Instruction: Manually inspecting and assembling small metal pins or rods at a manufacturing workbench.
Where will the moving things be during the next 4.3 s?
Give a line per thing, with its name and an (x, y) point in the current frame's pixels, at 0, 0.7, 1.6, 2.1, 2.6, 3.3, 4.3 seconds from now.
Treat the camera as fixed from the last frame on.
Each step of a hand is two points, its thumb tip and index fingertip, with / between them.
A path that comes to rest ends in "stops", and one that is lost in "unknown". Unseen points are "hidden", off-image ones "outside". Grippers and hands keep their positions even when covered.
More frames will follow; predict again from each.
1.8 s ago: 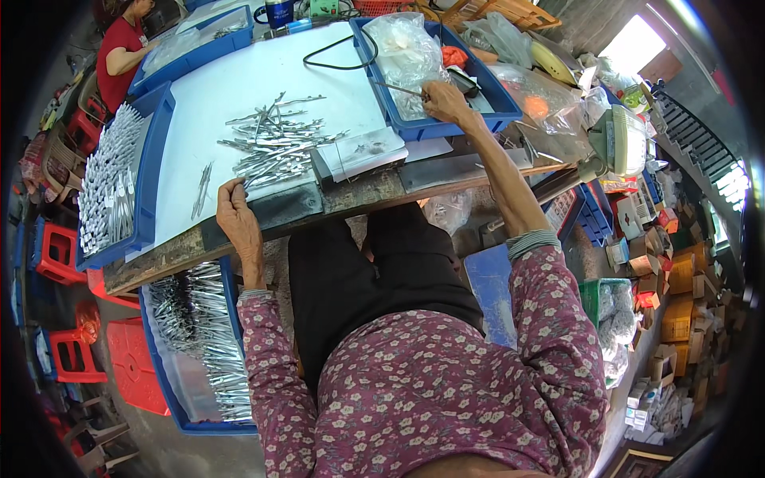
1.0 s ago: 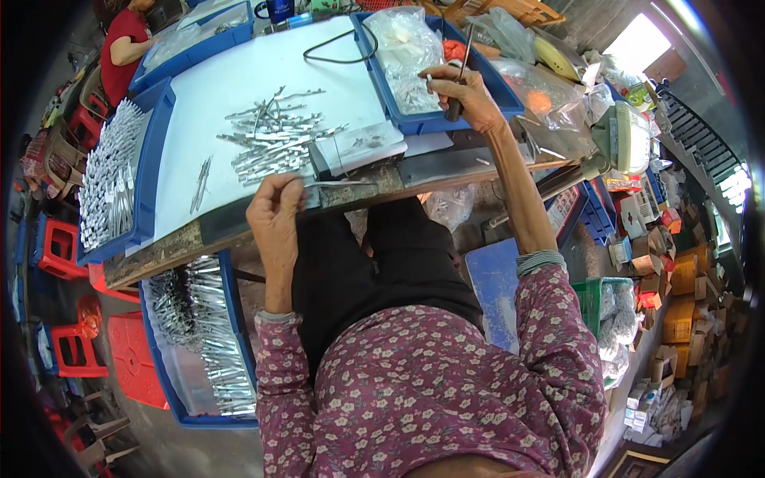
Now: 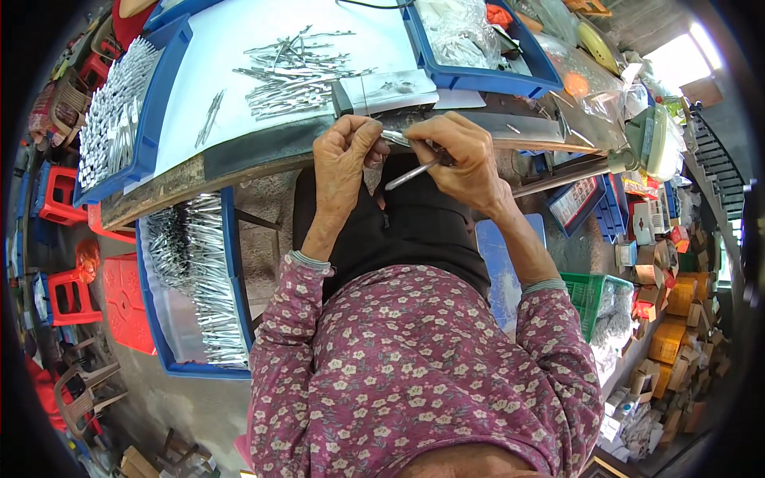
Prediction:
black-handled metal hand tool: (424, 168) (414, 174) (422, 46) (426, 37) (450, 30) (403, 60) (433, 191)
slim silver metal rod: (399, 140) (398, 140) (381, 96) (384, 94) (387, 94) (381, 101) (373, 69)
left hand: (375, 123)/(379, 128) (376, 121)/(379, 127) (366, 99)/(364, 97) (368, 97)/(367, 96) (367, 97)/(367, 95) (366, 98)/(365, 94) (358, 80)/(354, 76)
right hand: (420, 146)/(417, 135) (428, 157)/(412, 142) (391, 56)/(387, 44) (395, 47)/(405, 46) (415, 35)/(428, 42) (381, 73)/(395, 70) (423, 187)/(424, 190)

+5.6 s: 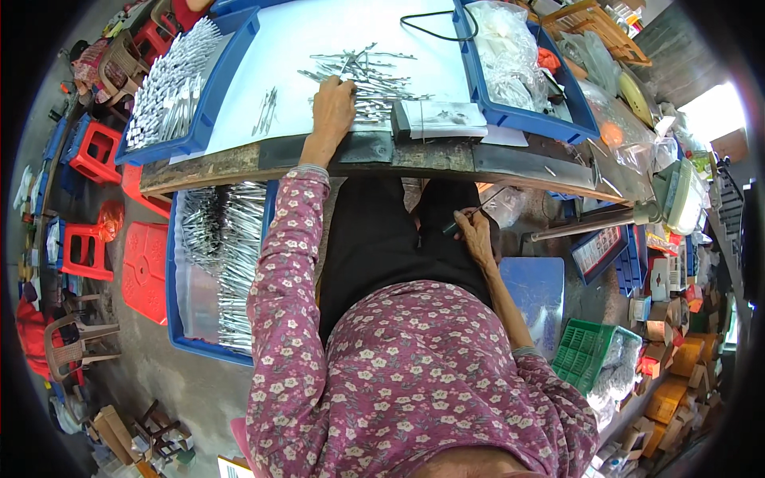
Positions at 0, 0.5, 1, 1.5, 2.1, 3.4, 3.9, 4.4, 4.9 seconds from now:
black-handled metal hand tool: (473, 210) (501, 196) (532, 83) (512, 84) (516, 78) (476, 115) (482, 119) (460, 158) (450, 186)
slim silver metal rod: hidden hidden (375, 108) (405, 128) (418, 133) (461, 180) (467, 186) (446, 152) (449, 160)
left hand: (351, 96)/(352, 89) (346, 93)/(346, 89) (357, 96)/(361, 94) (372, 115)/(374, 114) (381, 121)/(385, 120) (436, 152)/(439, 153) (442, 157)/(445, 158) (425, 138)/(428, 138) (427, 141)/(431, 140)
right hand: (458, 213)/(459, 215) (483, 203)/(483, 200) (535, 99)/(532, 95) (519, 94)/(519, 89) (521, 94)/(524, 91) (470, 145)/(460, 143) (459, 147)/(453, 142) (457, 166)/(457, 145) (460, 175)/(460, 162)

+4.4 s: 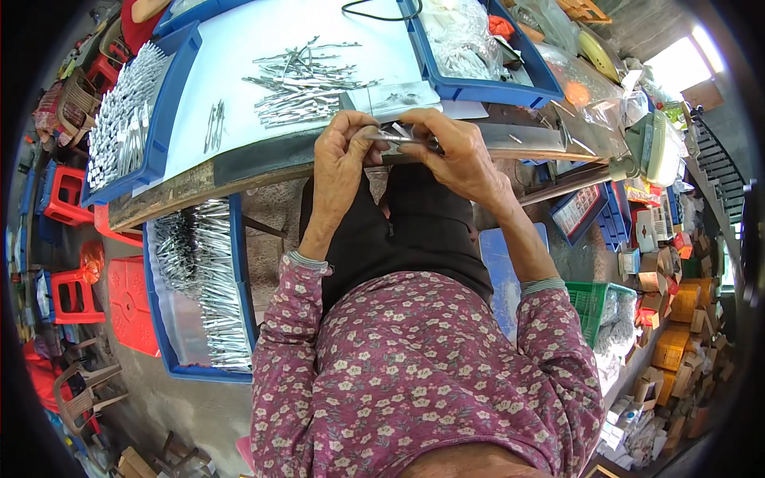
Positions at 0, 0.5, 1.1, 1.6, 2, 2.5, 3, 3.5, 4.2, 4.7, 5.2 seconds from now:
black-handled metal hand tool: (412, 141) (405, 172) (407, 132) (423, 66) (411, 54) (414, 65) (447, 69) (465, 115) (434, 198) stops
slim silver metal rod: (397, 136) (401, 145) (393, 123) (390, 103) (386, 104) (391, 107) (393, 105) (410, 99) (281, 94) (221, 115) (226, 123)
small white sleeve piece: (399, 129) (391, 137) (384, 121) hidden hidden hidden hidden hidden hidden hidden hidden
left hand: (372, 126)/(376, 126) (375, 129)/(380, 127) (372, 118)/(372, 115) (372, 109)/(368, 106) (372, 109)/(369, 106) (373, 105)/(371, 106) (371, 107)/(368, 104) (390, 102)/(387, 97) (278, 102)/(274, 101) (227, 124)/(223, 122) (255, 107)/(257, 99)
right hand: (410, 149)/(406, 128) (415, 159)/(412, 145) (420, 136)/(403, 121) (403, 78)/(398, 68) (393, 77)/(395, 71) (395, 76)/(412, 77) (418, 76)/(431, 80) (440, 116)/(441, 121) (425, 195)/(427, 196) stops

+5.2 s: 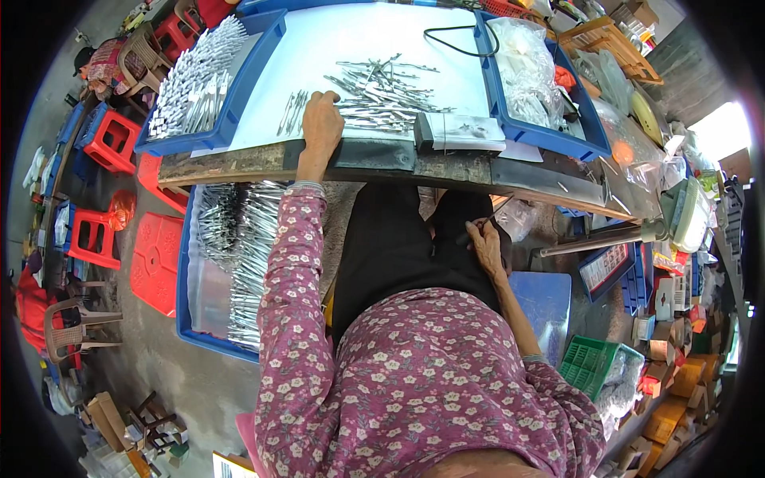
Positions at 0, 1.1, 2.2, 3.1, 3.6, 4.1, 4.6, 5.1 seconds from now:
black-handled metal hand tool: (480, 226) (543, 187) (527, 99) (530, 96) (533, 93) (537, 84) (557, 110) (531, 145)
slim silver metal rod: hidden hidden (363, 112) (381, 112) (389, 113) (418, 120) (476, 160) (489, 192)
small white sleeve piece: hidden hidden hidden hidden hidden (537, 92) (536, 113) (503, 165)
left hand: (332, 106)/(335, 99) (346, 111)/(345, 105) (343, 106)/(343, 102) (362, 111)/(363, 111) (362, 114)/(364, 112) (395, 125)/(400, 116) (453, 157)/(463, 146) (471, 186)/(481, 179)
right hand: (469, 224)/(471, 226) (526, 190)/(529, 185) (534, 112)/(536, 109) (536, 113)/(537, 112) (536, 109)/(533, 108) (536, 102)/(531, 92) (544, 117)/(532, 101) (505, 162)/(506, 155)

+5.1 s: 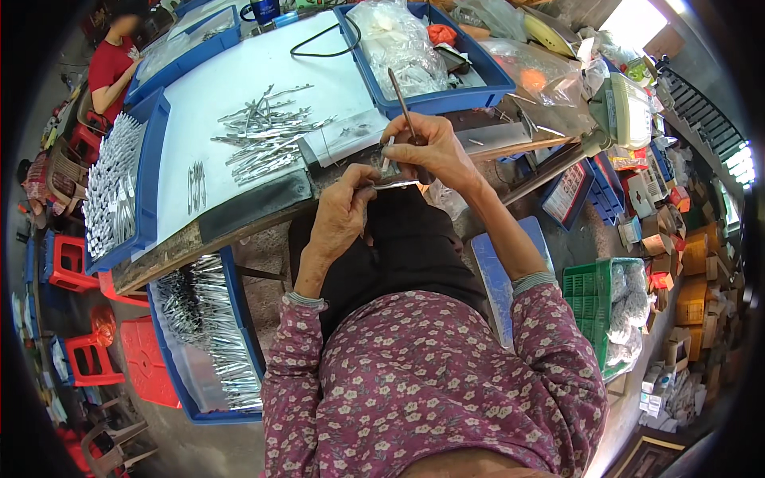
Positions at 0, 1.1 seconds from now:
black-handled metal hand tool: (409, 122) (408, 211)
small white sleeve piece: (387, 155) (381, 180)
right hand: (388, 152)/(387, 144) (412, 188)/(399, 178)

